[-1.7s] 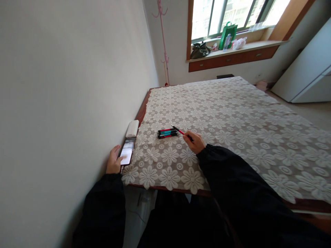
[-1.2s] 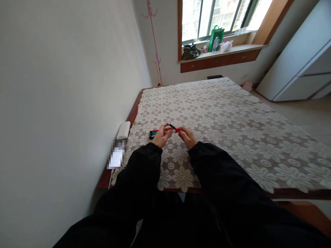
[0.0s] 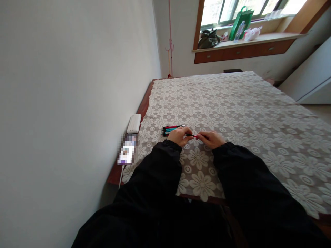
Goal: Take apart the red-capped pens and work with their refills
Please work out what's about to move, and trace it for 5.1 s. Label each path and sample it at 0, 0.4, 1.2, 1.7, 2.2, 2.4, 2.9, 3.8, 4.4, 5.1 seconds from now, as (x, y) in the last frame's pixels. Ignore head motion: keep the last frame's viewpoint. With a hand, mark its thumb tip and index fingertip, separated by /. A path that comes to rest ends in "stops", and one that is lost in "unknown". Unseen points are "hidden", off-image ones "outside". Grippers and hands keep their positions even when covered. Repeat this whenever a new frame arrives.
left hand: (194, 138)/(192, 135) (195, 138)/(194, 137) (191, 135)/(188, 141) (192, 135)/(188, 141) (171, 138)/(166, 133) (147, 144)/(137, 137) (150, 144)/(141, 138) (191, 136)/(192, 134) (194, 136)/(192, 135) (196, 136)/(193, 135)

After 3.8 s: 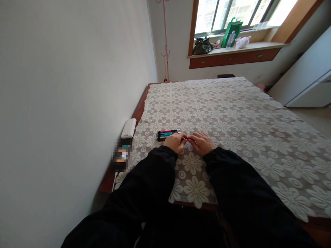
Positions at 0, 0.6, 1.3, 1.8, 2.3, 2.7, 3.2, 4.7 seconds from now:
red pen barrel: (188, 139) (187, 140) (189, 141) (189, 142) (191, 140) (199, 140) (208, 137) (208, 137)
right hand: (189, 140)/(187, 140) (188, 141)/(188, 141) (190, 142)/(189, 141) (190, 142)/(188, 142) (193, 141)/(190, 141) (200, 139)/(194, 140) (193, 142)/(190, 141) (196, 143)/(188, 143)

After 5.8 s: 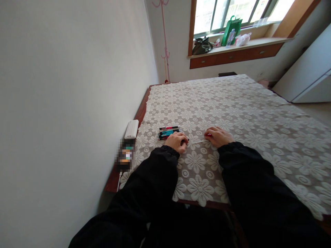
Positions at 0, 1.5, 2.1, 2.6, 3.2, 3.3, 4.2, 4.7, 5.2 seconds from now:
right hand: (206, 136)/(204, 136) (205, 135)/(203, 136) (202, 137)/(201, 138) (203, 137)/(201, 138) (203, 135)/(202, 137) (205, 134)/(202, 135) (213, 136)/(207, 136) (205, 139)/(204, 140) (204, 141)/(204, 141)

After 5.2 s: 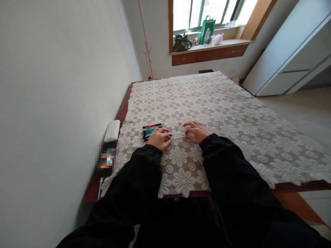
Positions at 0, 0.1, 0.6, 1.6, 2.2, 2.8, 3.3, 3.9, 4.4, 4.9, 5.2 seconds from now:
left hand: (171, 140)/(170, 140) (171, 140)/(170, 140) (170, 140)/(170, 140) (172, 140)/(172, 140) (172, 139)/(172, 139) (170, 138)/(171, 139) (171, 139)/(171, 139) (170, 136)/(170, 135) (171, 136)/(172, 135) stops
right hand: (186, 136)/(186, 136) (186, 135)/(186, 136) (186, 135)/(185, 136) (182, 133)/(181, 133) (187, 133)/(186, 135) (185, 134)/(185, 135) (184, 134)/(184, 135) (183, 132)/(184, 133) (183, 130)/(184, 132) stops

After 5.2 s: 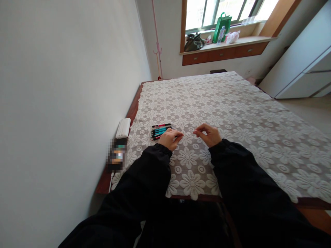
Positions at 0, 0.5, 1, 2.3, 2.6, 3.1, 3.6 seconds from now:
thin pen refill: (189, 134) (189, 134) (188, 133) (188, 135) (188, 135) (192, 141) (193, 142)
left hand: (181, 137)/(184, 135) (182, 138)/(184, 136) (182, 138)/(183, 136) (180, 138)/(182, 137) (180, 138)/(181, 138) (183, 142)/(184, 142) (184, 144)/(185, 144)
right hand: (193, 131)/(197, 133) (192, 132)/(196, 132) (192, 132)/(195, 132) (203, 127)/(199, 128) (206, 131)/(202, 131) (205, 142)/(201, 141) (203, 141)/(203, 139)

